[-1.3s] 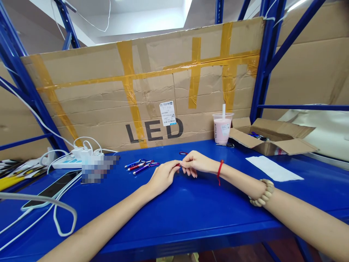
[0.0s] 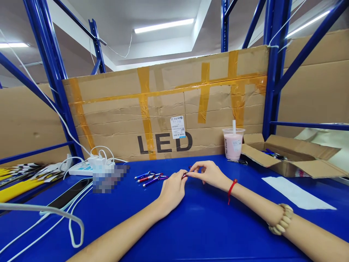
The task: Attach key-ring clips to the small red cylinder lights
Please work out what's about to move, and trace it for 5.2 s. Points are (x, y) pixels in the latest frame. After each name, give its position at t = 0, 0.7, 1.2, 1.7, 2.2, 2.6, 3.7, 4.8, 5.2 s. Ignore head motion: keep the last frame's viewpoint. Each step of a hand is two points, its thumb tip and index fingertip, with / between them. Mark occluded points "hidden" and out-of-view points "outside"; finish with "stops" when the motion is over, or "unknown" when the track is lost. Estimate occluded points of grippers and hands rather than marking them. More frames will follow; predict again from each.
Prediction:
small red cylinder light: (184, 175) (184, 177) (184, 177) (185, 179) (184, 182) (183, 181) (184, 181) (184, 176) (184, 176)
right hand: (189, 174)/(191, 173) (190, 176)/(188, 173) (189, 176)/(188, 175) (190, 179)/(190, 178) (192, 180)/(192, 178) (192, 180)/(192, 179) (190, 178)/(194, 183) (187, 174)/(188, 174) (188, 172)/(187, 172)

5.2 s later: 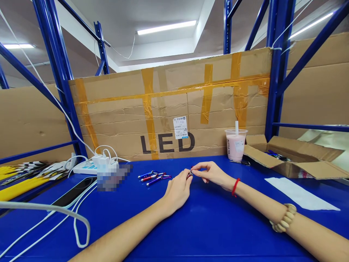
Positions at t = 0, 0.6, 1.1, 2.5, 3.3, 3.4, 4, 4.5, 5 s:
right hand: (192, 171)/(191, 171) (194, 175)/(192, 173) (195, 177)/(195, 175) (195, 176)/(201, 182) (193, 171)/(194, 176) (193, 171)/(193, 172) (194, 174)/(193, 171) (195, 176)/(195, 174) (196, 177)/(195, 176)

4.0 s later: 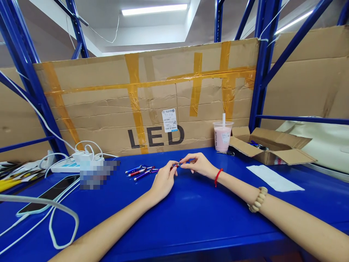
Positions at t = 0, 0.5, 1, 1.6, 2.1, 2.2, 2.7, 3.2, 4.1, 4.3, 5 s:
left hand: (175, 167)/(179, 165) (176, 169)/(181, 168) (178, 170)/(182, 170) (180, 172)/(181, 173) (179, 172)/(184, 163) (179, 172)/(184, 163) (178, 170)/(182, 167) (175, 168)/(180, 166) (178, 172)/(182, 173) stops
right hand: (181, 167)/(180, 164) (182, 169)/(182, 166) (183, 169)/(183, 168) (183, 170)/(183, 172) (182, 170)/(183, 172) (182, 170)/(183, 172) (181, 168)/(184, 173) (180, 165)/(180, 165) (183, 170)/(183, 168) stops

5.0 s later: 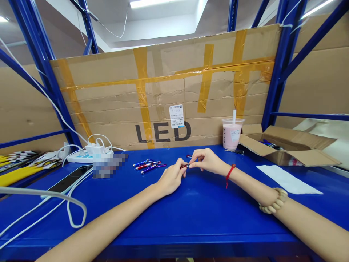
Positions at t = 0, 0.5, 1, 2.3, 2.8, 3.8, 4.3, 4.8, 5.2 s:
left hand: (185, 168)/(186, 169) (185, 168)/(186, 169) (184, 169)/(186, 169) (185, 171)/(187, 170) (186, 172)/(189, 168) (187, 168)/(193, 166) (189, 172)/(192, 173) (188, 170)/(195, 166) (186, 169)/(191, 168)
right hand: (189, 167)/(190, 165) (189, 167)/(191, 166) (189, 168)/(191, 167) (189, 169)/(191, 169) (189, 171)/(192, 170) (191, 167)/(193, 167) (192, 172)/(195, 172) (189, 171)/(193, 173) (189, 170)/(191, 175)

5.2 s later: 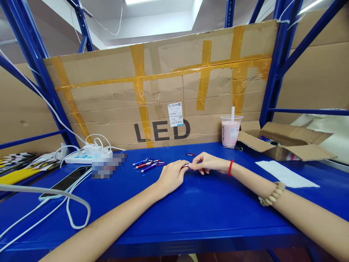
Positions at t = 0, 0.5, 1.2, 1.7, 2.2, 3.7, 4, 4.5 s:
right hand: (189, 168)/(192, 172) (194, 180)/(189, 179) (195, 182)/(190, 181) (195, 182)/(190, 179) (195, 182)/(190, 179) (204, 175)/(209, 174) (203, 175)/(206, 172) (196, 174)/(203, 172)

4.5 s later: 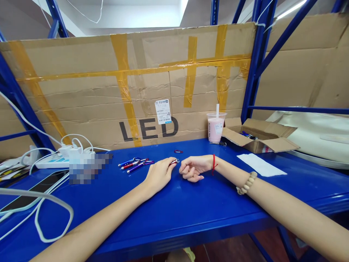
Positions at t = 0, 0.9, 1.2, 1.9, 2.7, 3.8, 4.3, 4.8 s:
right hand: (182, 170)/(189, 168) (174, 172)/(180, 170) (172, 152)/(182, 163) (170, 155)/(179, 160) (171, 155)/(172, 157) (175, 159)/(176, 159) (175, 162)/(177, 162) (173, 161)/(178, 165)

